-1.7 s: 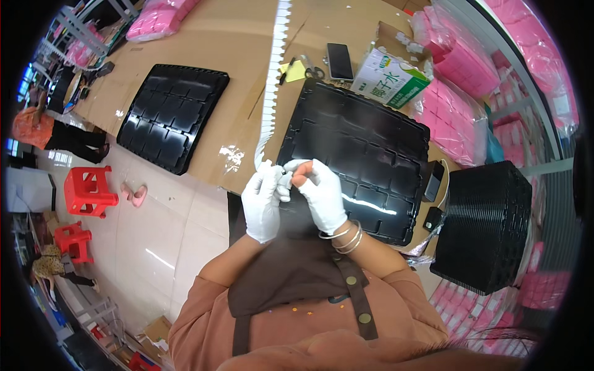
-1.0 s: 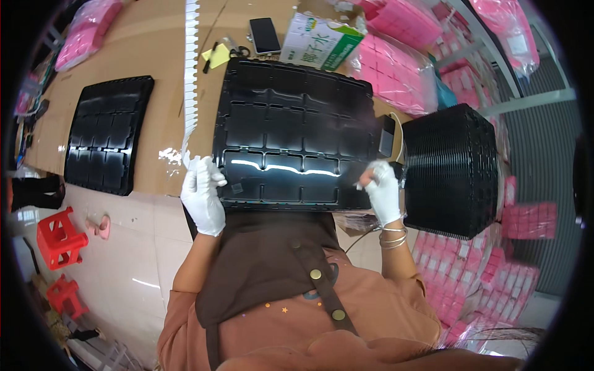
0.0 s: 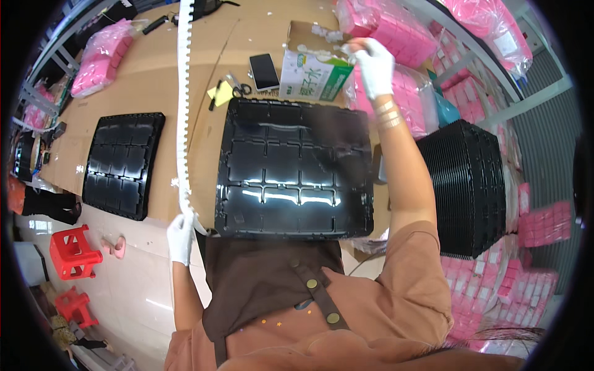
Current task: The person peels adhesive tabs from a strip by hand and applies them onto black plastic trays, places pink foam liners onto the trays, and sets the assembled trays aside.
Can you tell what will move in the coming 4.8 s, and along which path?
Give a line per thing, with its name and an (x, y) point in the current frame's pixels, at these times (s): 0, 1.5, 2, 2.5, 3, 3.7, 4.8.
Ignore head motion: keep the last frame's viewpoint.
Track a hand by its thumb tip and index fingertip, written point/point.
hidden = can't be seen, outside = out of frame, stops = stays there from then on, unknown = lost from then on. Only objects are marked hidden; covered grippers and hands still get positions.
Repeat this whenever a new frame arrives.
white adhesive tab strip: (184, 121) (208, 91) stops
pink foam liner: hidden (288, 143) (286, 148) (296, 167) stops
left hand: (190, 212)/(196, 217) (250, 161)/(253, 163) (251, 198)/(219, 160) (240, 209)/(214, 174) (222, 197)/(203, 172) (262, 150)/(252, 133) (230, 232)/(232, 224)
right hand: (353, 49)/(352, 43) (355, 156)/(363, 145) (357, 153)/(360, 153) (360, 202)/(363, 206) (376, 194)/(382, 193) (330, 161)/(348, 134) (369, 229)/(368, 223)

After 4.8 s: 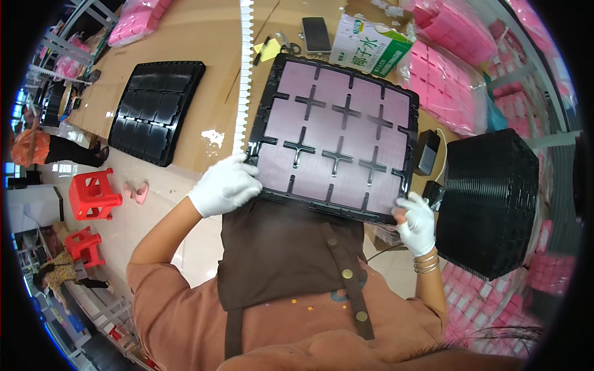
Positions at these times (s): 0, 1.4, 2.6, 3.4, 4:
white adhesive tab strip: (245, 79) (245, 79) (213, 76) (209, 77) (203, 73)
black plastic tray: (336, 137) (148, 104) (152, 114) stops
left hand: (253, 190)/(258, 182) (171, 136)/(170, 131) (225, 108)/(233, 107) (219, 137)/(224, 135) (213, 144)/(217, 143)
right hand: (398, 217)/(398, 211) (308, 204)/(305, 193) (310, 176)/(306, 170) (254, 176)/(256, 172) (302, 72)/(305, 69)

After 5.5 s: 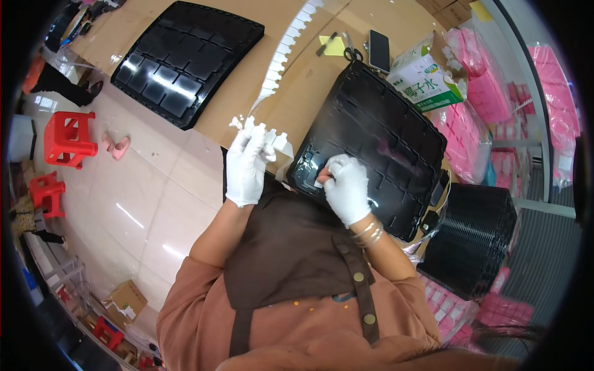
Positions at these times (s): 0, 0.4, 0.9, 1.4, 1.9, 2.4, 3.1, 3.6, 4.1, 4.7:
white adhesive tab strip: (275, 76) (293, 79) (295, 82) (291, 84) (310, 77) (364, 78) (414, 93) (403, 90) (371, 70) (380, 50)
left hand: (257, 133)/(264, 130) (266, 141)/(269, 142) (271, 146)/(275, 146) (268, 152)/(270, 153) (285, 156)/(293, 148) (295, 143)/(300, 137) (314, 149)/(317, 148) (332, 163)/(334, 160) (308, 148)/(314, 144) (274, 136)/(279, 134)
right hand: (324, 180)/(327, 178) (327, 184)/(331, 184) (320, 173)/(325, 172) (339, 185)/(345, 184) (312, 171)/(317, 167) (412, 199)/(416, 197) (403, 231)/(406, 230) (351, 174)/(351, 171) (354, 179)/(360, 180) (435, 144)/(434, 144)

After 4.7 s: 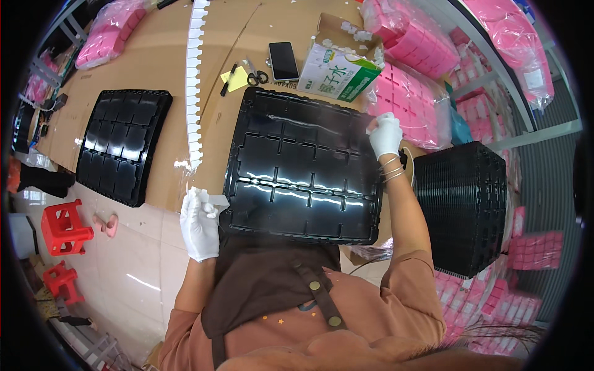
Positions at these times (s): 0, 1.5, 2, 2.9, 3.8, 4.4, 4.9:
white adhesive tab strip: (193, 100) (236, 58) stops
pink foam liner: hidden (405, 98) (316, 144) (306, 166) stops
left hand: (192, 194)/(197, 190) (185, 196)/(190, 191) (270, 148)/(271, 149) (243, 201)/(218, 161) (259, 170)/(250, 142) (281, 147)/(268, 125) (254, 196)/(262, 169)
right hand: (376, 127)/(374, 127) (413, 104)/(410, 107) (355, 165)/(360, 157) (367, 214)/(366, 217) (372, 182)/(386, 167) (342, 166)/(363, 143) (360, 203)/(368, 178)

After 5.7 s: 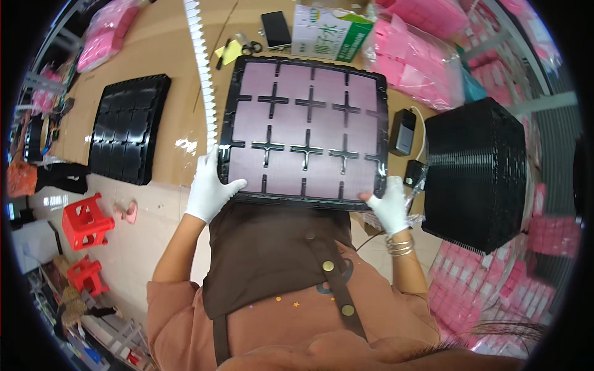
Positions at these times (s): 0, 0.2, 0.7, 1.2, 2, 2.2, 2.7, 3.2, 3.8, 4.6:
white adhesive tab strip: (206, 79) (206, 79) (206, 79) (206, 79) (184, 78) (165, 90) (162, 86) (176, 70) (180, 90) (174, 113)
black plastic tray: (305, 130) (305, 129) (61, 132) (126, 130) stops
pink foam liner: (305, 128) (305, 127) (62, 131) hidden hidden hidden hidden hidden hidden hidden
left hand: (239, 182)/(220, 148) (231, 168)/(212, 151) (75, 214)/(67, 208) (156, 159)/(151, 152) (202, 115)/(204, 118) (183, 119)/(189, 122) (166, 140)/(175, 136) (184, 141)/(190, 140) (190, 148)/(198, 148) (188, 154)/(194, 152)
right hand: (370, 191)/(386, 176) (368, 186)/(386, 174) (316, 183)/(320, 167) (289, 190)/(286, 184) (276, 161)/(274, 156) (216, 157)/(218, 149) (236, 106)/(236, 104) (271, 68)/(273, 69) (214, 157)/(217, 156) (255, 172)/(255, 172)

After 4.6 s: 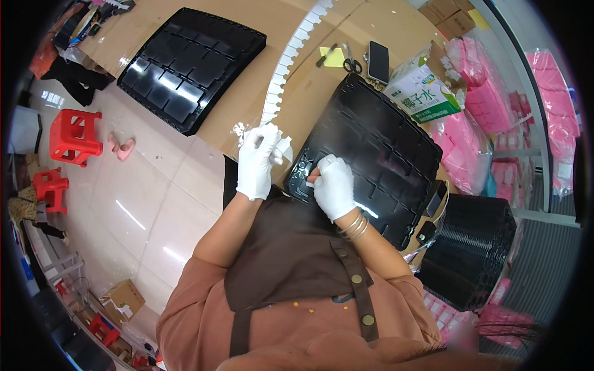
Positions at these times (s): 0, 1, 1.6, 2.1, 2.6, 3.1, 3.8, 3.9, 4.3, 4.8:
white adhesive tab strip: (278, 82) (286, 83) (278, 75) (306, 59) (315, 76) (307, 79) (301, 54) (296, 51) (295, 53) (321, 53)
left hand: (272, 130)/(276, 132) (284, 144)/(284, 148) (301, 141)/(308, 137) (297, 130)/(305, 129) (312, 141)/(315, 140) (311, 147)/(315, 149) (282, 135)/(291, 132) (280, 135)/(287, 131) (279, 135)/(283, 137) (256, 133)/(248, 118)
right hand: (316, 178)/(318, 179) (331, 181)/(336, 182) (330, 173)/(335, 172) (428, 152)/(429, 154) (414, 162)/(411, 166) (331, 163)/(335, 159) (395, 230)/(398, 230) (397, 230)/(399, 229) (401, 233)/(402, 233) (469, 96)/(468, 91)

